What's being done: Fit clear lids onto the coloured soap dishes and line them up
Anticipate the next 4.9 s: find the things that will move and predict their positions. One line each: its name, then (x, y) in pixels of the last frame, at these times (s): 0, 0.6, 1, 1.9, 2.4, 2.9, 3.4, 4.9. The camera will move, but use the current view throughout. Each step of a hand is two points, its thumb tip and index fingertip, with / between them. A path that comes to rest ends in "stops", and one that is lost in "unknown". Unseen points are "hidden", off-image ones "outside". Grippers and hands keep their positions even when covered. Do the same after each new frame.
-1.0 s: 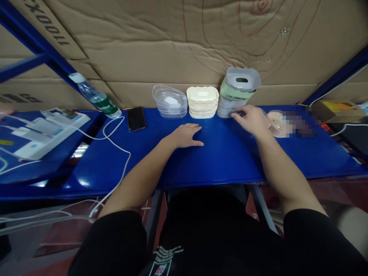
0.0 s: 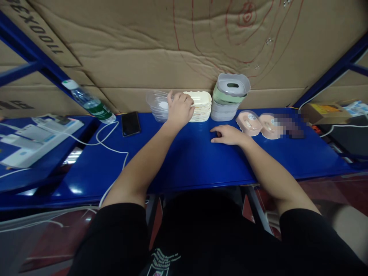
cream soap dish tray: (197, 99) (209, 116) (204, 139) (202, 147) (202, 148) (201, 148) (199, 150) hidden
grey slotted soap dish: (233, 85) (233, 85) (233, 85) (233, 85) (232, 84) (233, 76) (205, 112) (202, 144)
left hand: (194, 108)/(195, 104) (195, 115)/(195, 112) (201, 132)/(198, 130) (199, 140)/(200, 139) (199, 140)/(201, 139) (199, 140)/(201, 138) (204, 138)/(195, 118) (195, 156)/(202, 136)
right hand: (211, 141)/(209, 133) (210, 127)/(217, 103) (212, 132)/(211, 126) (228, 101)/(227, 101) (227, 92)/(225, 93) (232, 88)/(228, 88) (202, 133)/(200, 133) (211, 158)/(200, 131)

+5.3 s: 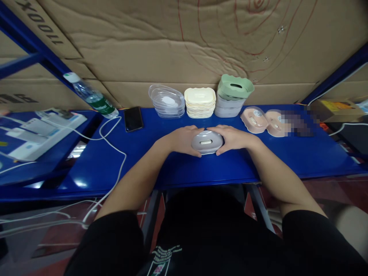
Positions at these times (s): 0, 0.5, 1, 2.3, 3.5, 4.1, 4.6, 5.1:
grey slotted soap dish: (206, 142) (205, 138) (205, 135) stops
clear lid with white sticker: (167, 97) (167, 97) (167, 97) (164, 94) (164, 93) (201, 107) (212, 111) (203, 127)
left hand: (200, 157)/(206, 132) (199, 152)/(202, 128) (179, 112)/(174, 103) (167, 104)/(162, 101) (167, 103)/(161, 102) (196, 119)/(190, 115) (197, 125)/(195, 116) (193, 121)/(193, 117)
right hand: (215, 157)/(204, 131) (212, 152)/(206, 127) (212, 149)/(207, 124) (204, 151)/(198, 128) (205, 145)/(200, 124) (225, 116)/(211, 103) (235, 108)/(217, 107) (207, 141)/(205, 115)

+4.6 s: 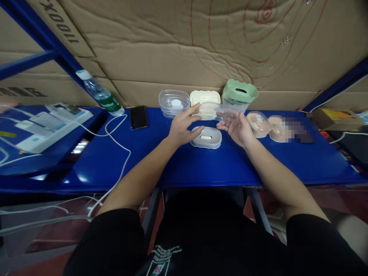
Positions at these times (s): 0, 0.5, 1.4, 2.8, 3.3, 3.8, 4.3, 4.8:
grey slotted soap dish: (206, 138) (206, 138) (206, 138) (234, 131) (240, 131) (251, 127) stops
clear lid with white sticker: (217, 113) (207, 129) (207, 134) (234, 128) (241, 127) (246, 126) (253, 123) (253, 123)
left hand: (202, 127)/(200, 117) (198, 122)/(197, 119) (202, 130)/(201, 125) (202, 130)/(201, 127) (202, 132)/(202, 129) (200, 126)/(201, 122) (201, 110)/(203, 101) (197, 108)/(201, 108)
right hand: (240, 111)/(222, 110) (211, 143)/(209, 117) (213, 147)/(205, 126) (225, 133)/(229, 127) (232, 130)/(239, 124) (224, 129)/(227, 120) (219, 136)/(217, 126) (221, 133)/(222, 124)

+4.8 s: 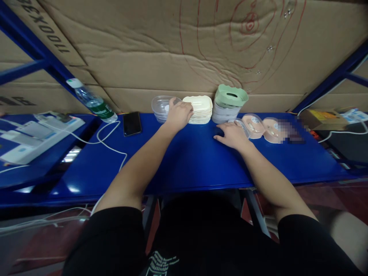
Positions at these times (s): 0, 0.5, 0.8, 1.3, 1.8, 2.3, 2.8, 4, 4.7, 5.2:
cream soap dish tray: (198, 103) (198, 103) (201, 93) (202, 135) (204, 147) (204, 150) (204, 150) (196, 155) stops
green slotted soap dish: (231, 96) (231, 96) (231, 96) (231, 96) (231, 96) (231, 96) (231, 96) (193, 119) (187, 125) (205, 138)
left hand: (191, 113)/(194, 113) (191, 110)/(193, 111) (192, 106)/(194, 105) (188, 121)/(186, 132) (204, 159)/(201, 135) (204, 164)/(202, 140) (205, 162)/(203, 139) (202, 153)/(199, 127) (198, 146)/(194, 121) (203, 152)/(197, 127)
right hand: (215, 136)/(216, 127) (215, 137)/(215, 127) (214, 134)/(214, 121) (208, 132)/(208, 117) (208, 139)/(209, 139) (212, 131)/(211, 124) (232, 119)/(232, 111) (198, 158)/(187, 142) (199, 167)/(187, 152) (213, 133)/(208, 125)

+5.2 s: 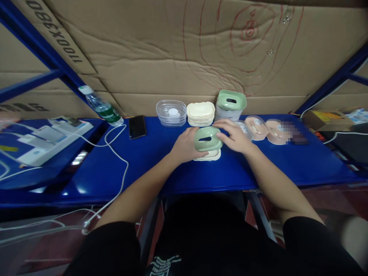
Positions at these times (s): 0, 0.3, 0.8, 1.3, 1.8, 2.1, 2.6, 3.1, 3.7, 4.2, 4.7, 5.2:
green slotted soap dish: (208, 140) (208, 144) (207, 148) (207, 148) (205, 148) stops
clear lid with white sticker: (172, 110) (172, 110) (172, 110) (172, 110) (172, 110) (172, 110) (171, 111) (171, 111) (168, 108) (182, 106) (200, 118) (203, 117)
left hand: (206, 153)/(200, 129) (208, 158)/(202, 134) (205, 163)/(203, 135) (205, 162)/(203, 134) (205, 164)/(203, 135) (192, 131)/(188, 120) (169, 121)/(168, 117) (169, 121)/(168, 117) (167, 117)/(164, 114) (179, 118)/(176, 117) (196, 130)/(191, 128) (195, 141)/(187, 110)
right hand: (215, 134)/(210, 127) (209, 160)/(202, 135) (210, 163)/(200, 136) (208, 161)/(200, 136) (207, 163)/(199, 137) (206, 161)/(201, 136) (206, 160)/(200, 135) (204, 160)/(200, 135) (205, 160)/(200, 135) (205, 162)/(201, 135) (212, 133)/(210, 123) (215, 129)/(217, 116)

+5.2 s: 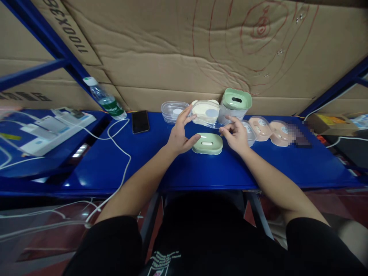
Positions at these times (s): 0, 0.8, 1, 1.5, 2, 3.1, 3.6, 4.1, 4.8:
clear lid with white sticker: (209, 114) (209, 127) (208, 130) (208, 136) stops
left hand: (200, 138)/(193, 107) (202, 144)/(203, 125) (202, 143)/(202, 127) (203, 148)/(205, 133) (201, 151)/(206, 136) (201, 153)/(204, 131) stops
right hand: (220, 127)/(222, 115) (216, 140)/(219, 111) (214, 141)/(215, 117) (214, 150)/(211, 122) (214, 155)/(209, 130) (212, 154)/(208, 130) (212, 157)/(208, 130) (213, 156)/(208, 130) (212, 153)/(207, 129)

